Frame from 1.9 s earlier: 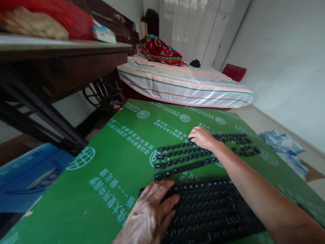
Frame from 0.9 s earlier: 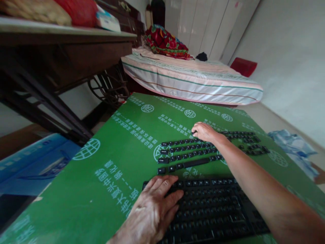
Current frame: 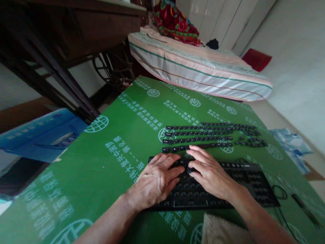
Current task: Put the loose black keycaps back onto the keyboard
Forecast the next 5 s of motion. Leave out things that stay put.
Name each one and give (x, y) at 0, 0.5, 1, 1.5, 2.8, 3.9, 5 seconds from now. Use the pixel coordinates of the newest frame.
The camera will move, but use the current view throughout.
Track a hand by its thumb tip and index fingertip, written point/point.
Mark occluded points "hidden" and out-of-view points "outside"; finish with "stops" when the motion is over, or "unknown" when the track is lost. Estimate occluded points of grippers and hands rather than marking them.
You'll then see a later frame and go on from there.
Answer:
black keycap: (189, 169) (187, 169) (187, 169) (187, 168) (187, 161) stops
left hand: (177, 178)/(186, 171) (178, 179)/(186, 172) (178, 179)/(186, 172) (178, 178)/(185, 170) (183, 183)/(189, 174) (178, 181)/(190, 171) (178, 182)/(189, 170)
right hand: (192, 172)/(190, 172) (191, 170)/(188, 172) (191, 172)/(187, 172) (191, 171)/(188, 173) (193, 170)/(189, 170) (208, 127)/(205, 128) (201, 124)/(199, 124)

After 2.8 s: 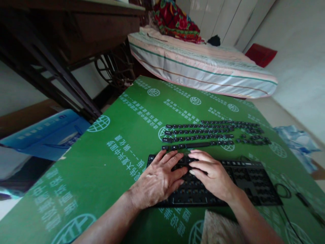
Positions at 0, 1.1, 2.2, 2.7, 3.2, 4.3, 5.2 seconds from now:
black keycap: hidden (203, 120) (201, 121) (201, 120) (201, 128) (194, 167) (194, 161)
left hand: (181, 181)/(188, 171) (178, 179)/(189, 169) (177, 179)/(188, 168) (177, 179)/(188, 168) (179, 181)/(189, 169) (183, 182)/(190, 170) (189, 184)/(195, 170)
right hand: (191, 168)/(188, 168) (207, 125)/(204, 126) (201, 122)/(199, 123) (201, 122)/(199, 123) (199, 129)/(196, 131) (197, 169)/(192, 168) (197, 168)/(192, 169)

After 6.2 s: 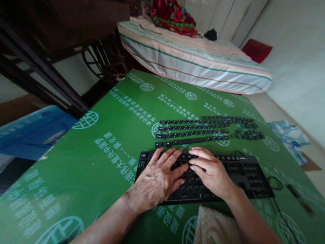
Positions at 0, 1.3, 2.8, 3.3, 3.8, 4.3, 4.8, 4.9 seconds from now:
left hand: (182, 180)/(189, 167) (180, 176)/(182, 164) (180, 177)/(185, 164) (180, 176)/(183, 162) (177, 174)/(178, 162) (173, 172)/(175, 163) (175, 170)/(176, 157) (175, 169)/(176, 156)
right hand: (192, 163)/(187, 165) (223, 192)/(217, 190) (223, 190)/(217, 188) (223, 190)/(216, 188) (223, 190)/(215, 187) (223, 190)/(216, 187) (226, 186)/(218, 188) (226, 184)/(218, 187)

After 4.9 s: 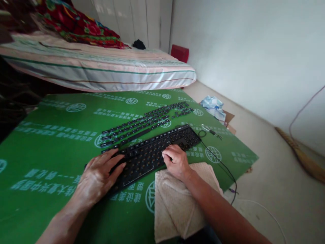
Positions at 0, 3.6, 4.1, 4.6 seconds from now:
right hand: (166, 154)/(162, 159) (174, 143)/(177, 141) stops

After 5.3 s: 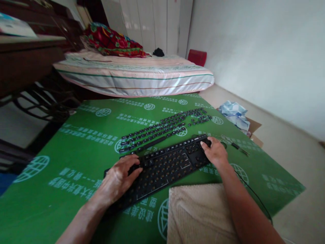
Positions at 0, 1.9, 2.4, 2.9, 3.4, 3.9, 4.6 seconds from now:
black keyboard: (164, 168) (169, 174) stops
black keycap: hidden (162, 122) (161, 122) (159, 120) (155, 162) (157, 169) (156, 169)
right hand: (204, 142)/(208, 138) (162, 124)/(160, 125) (162, 125)/(160, 125) (160, 123)/(160, 123) (157, 161)/(157, 163) (158, 170)/(158, 170) (157, 169)/(157, 171)

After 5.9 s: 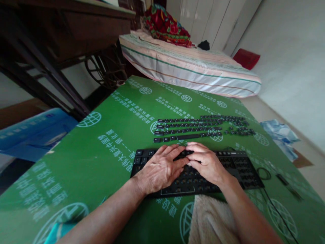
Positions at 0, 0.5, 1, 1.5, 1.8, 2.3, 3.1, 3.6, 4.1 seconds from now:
left hand: (181, 168)/(188, 163) (182, 168)/(189, 162) (182, 168)/(188, 161) (182, 167)/(188, 161) (182, 168)/(187, 156) (182, 169)/(187, 161) (179, 167)/(188, 160) (177, 167)/(188, 159) (175, 168)/(187, 159)
right hand: (188, 160)/(185, 162) (188, 160)/(185, 161) (192, 157)/(186, 157) (198, 151)/(193, 151) (198, 151)/(193, 151) (198, 151)/(193, 152) (198, 148)/(193, 149) (209, 123)/(204, 124) (203, 116)/(199, 116)

